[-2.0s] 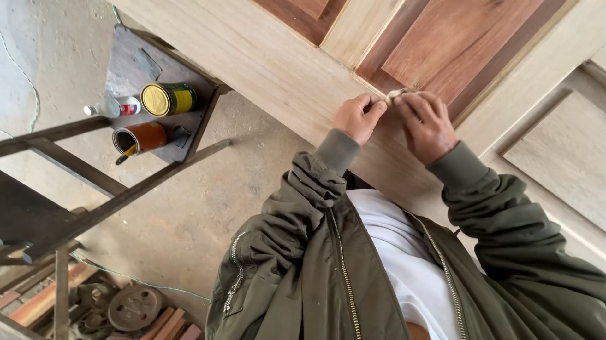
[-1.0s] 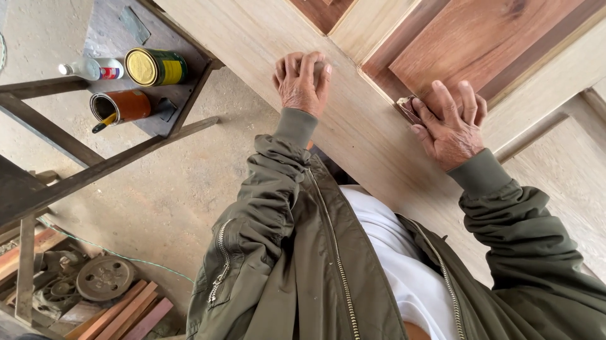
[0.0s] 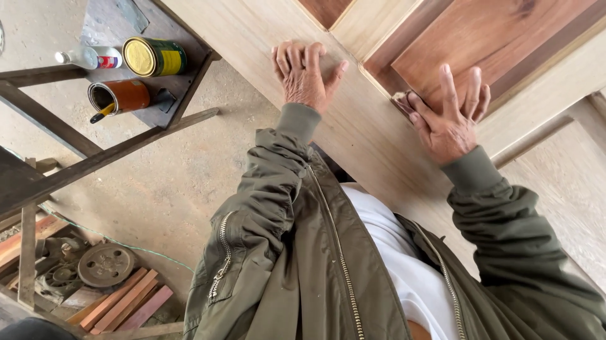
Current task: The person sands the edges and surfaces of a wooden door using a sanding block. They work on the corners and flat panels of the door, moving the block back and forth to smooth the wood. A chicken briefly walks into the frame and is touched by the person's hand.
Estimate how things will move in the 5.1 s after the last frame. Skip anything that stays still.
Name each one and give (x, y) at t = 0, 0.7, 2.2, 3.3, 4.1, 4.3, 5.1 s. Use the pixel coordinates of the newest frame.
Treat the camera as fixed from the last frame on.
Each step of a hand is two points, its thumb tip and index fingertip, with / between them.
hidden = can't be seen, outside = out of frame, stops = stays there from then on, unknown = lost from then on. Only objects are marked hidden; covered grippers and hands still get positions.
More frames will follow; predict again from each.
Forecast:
folded maroon sandpaper: (402, 101) (376, 73) (408, 76) (395, 68) (392, 75) (386, 72) (423, 105)
right hand: (412, 111)/(411, 97) (388, 84)/(384, 68) (424, 76)/(417, 65) (392, 73)/(406, 79) (390, 80)/(408, 88) (385, 75)/(399, 83) (420, 107)/(437, 118)

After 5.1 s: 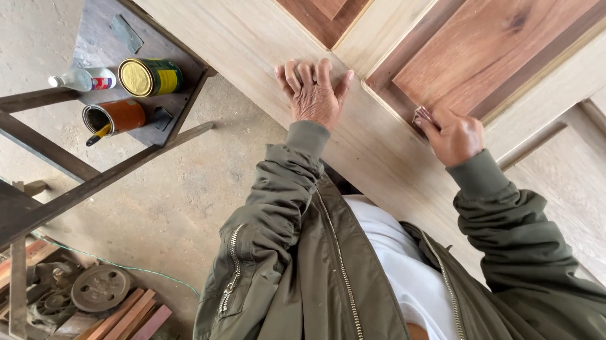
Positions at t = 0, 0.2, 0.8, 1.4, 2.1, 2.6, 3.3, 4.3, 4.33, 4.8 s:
folded maroon sandpaper: (423, 117) (388, 86) (397, 85) (453, 135) (415, 139) (437, 103) (433, 140) (416, 120) (415, 117) (426, 118)
left hand: (351, 75)/(326, 65) (351, 73)/(325, 63) (350, 75)/(328, 68) (353, 77)/(342, 63) (419, 139)/(418, 142) (434, 109)/(439, 107) (432, 120)/(442, 133) (412, 108)/(428, 118) (411, 108)/(428, 117) (418, 100)/(434, 115)
right hand: (421, 119)/(438, 129) (385, 87)/(401, 99) (392, 92)/(407, 96) (455, 127)/(463, 126) (417, 137)/(410, 139) (440, 185)/(459, 191) (438, 187)/(458, 192) (435, 186)/(456, 188) (436, 186)/(457, 188) (442, 187)/(459, 190)

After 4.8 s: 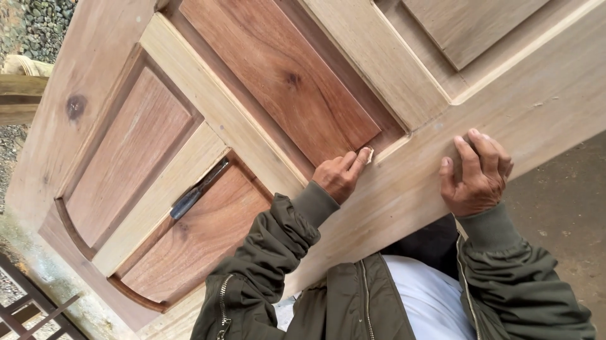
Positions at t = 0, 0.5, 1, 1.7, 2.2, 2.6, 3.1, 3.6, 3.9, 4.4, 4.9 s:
folded maroon sandpaper: (368, 155) (395, 136) (381, 148) (390, 145) (390, 147) (373, 139) (393, 132) (394, 137) (402, 139) (397, 134) (390, 126)
left hand: (350, 161)/(366, 149) (379, 142)/(391, 129) (363, 153)/(377, 140) (364, 149)/(387, 136) (365, 142)/(388, 140) (355, 142)/(373, 130) (370, 137)/(390, 124) (392, 141)/(400, 135) (377, 149)/(404, 133) (373, 144)/(392, 125) (380, 137)/(389, 126)

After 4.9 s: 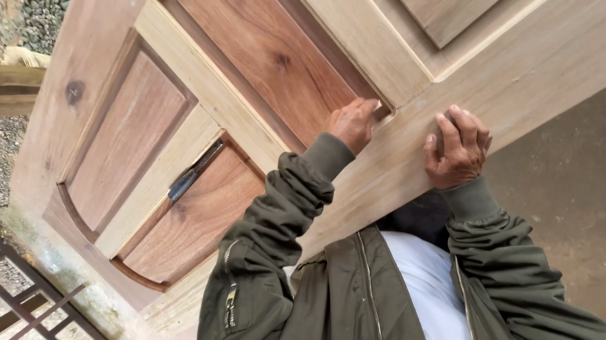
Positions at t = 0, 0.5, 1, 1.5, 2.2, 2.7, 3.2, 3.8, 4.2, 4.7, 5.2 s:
folded maroon sandpaper: (377, 105) (378, 116) (385, 114) (387, 106) (392, 108) (371, 84) (368, 103) (374, 110) (298, 150) (309, 164) (310, 169)
left hand: (367, 115)/(376, 105) (375, 117)/(381, 113) (380, 121)/(392, 112) (377, 129)/(382, 103) (345, 182)/(326, 150) (249, 230)/(229, 230) (243, 232)/(232, 231) (244, 232)/(232, 232) (246, 229)/(233, 231) (242, 230)/(229, 235) (241, 230)/(228, 236)
right hand: (433, 134)/(438, 115) (433, 135)/(437, 115) (432, 134)/(436, 117) (433, 134)/(437, 115) (388, 111)/(393, 109) (368, 88)/(384, 83) (362, 108)/(376, 110) (372, 112)/(390, 115) (300, 152)/(310, 148) (311, 165)/(316, 165) (310, 167)/(314, 165)

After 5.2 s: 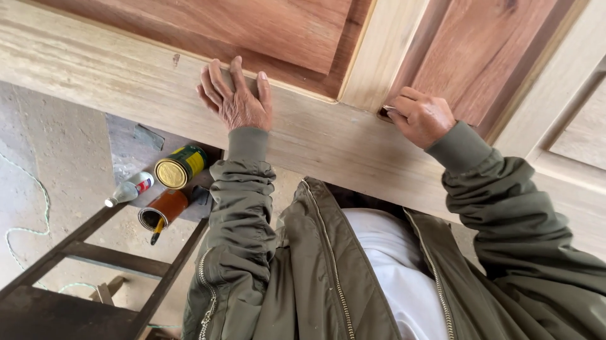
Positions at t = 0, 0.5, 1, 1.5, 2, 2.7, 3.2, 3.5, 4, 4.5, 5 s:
folded maroon sandpaper: (389, 110) (422, 89) (387, 111) (385, 112) (384, 108) (395, 106) (410, 93) (397, 103) (413, 98) (413, 106) (400, 94)
right hand: (392, 109)/(397, 112) (417, 92)/(430, 98) (399, 108)/(390, 107) (393, 107)/(401, 113) (389, 105)/(398, 111) (397, 108)/(399, 111) (406, 104)/(408, 75) (393, 107)/(408, 114) (414, 90)/(404, 90) (405, 111)/(408, 113) (389, 103)/(393, 105)

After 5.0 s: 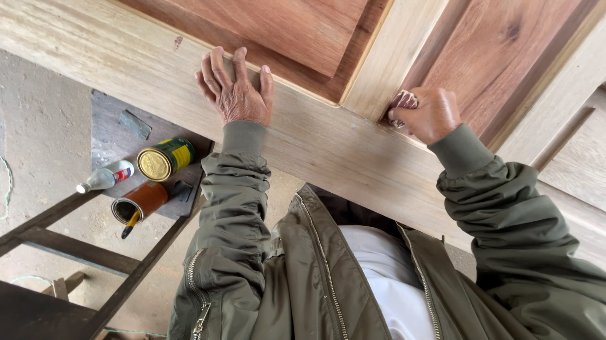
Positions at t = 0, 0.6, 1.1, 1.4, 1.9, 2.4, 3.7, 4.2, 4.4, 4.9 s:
folded maroon sandpaper: (402, 106) (401, 105) (397, 110) (416, 85) (420, 96) (408, 118) (387, 119) stops
right hand: (390, 114)/(395, 117) (399, 112)/(411, 122) (398, 118)/(402, 128) (416, 92)/(412, 86) (415, 99)/(414, 105) (401, 134)/(408, 111) (391, 118)/(404, 123) (393, 117)/(391, 116) (396, 115)/(394, 123) (399, 120)/(391, 121)

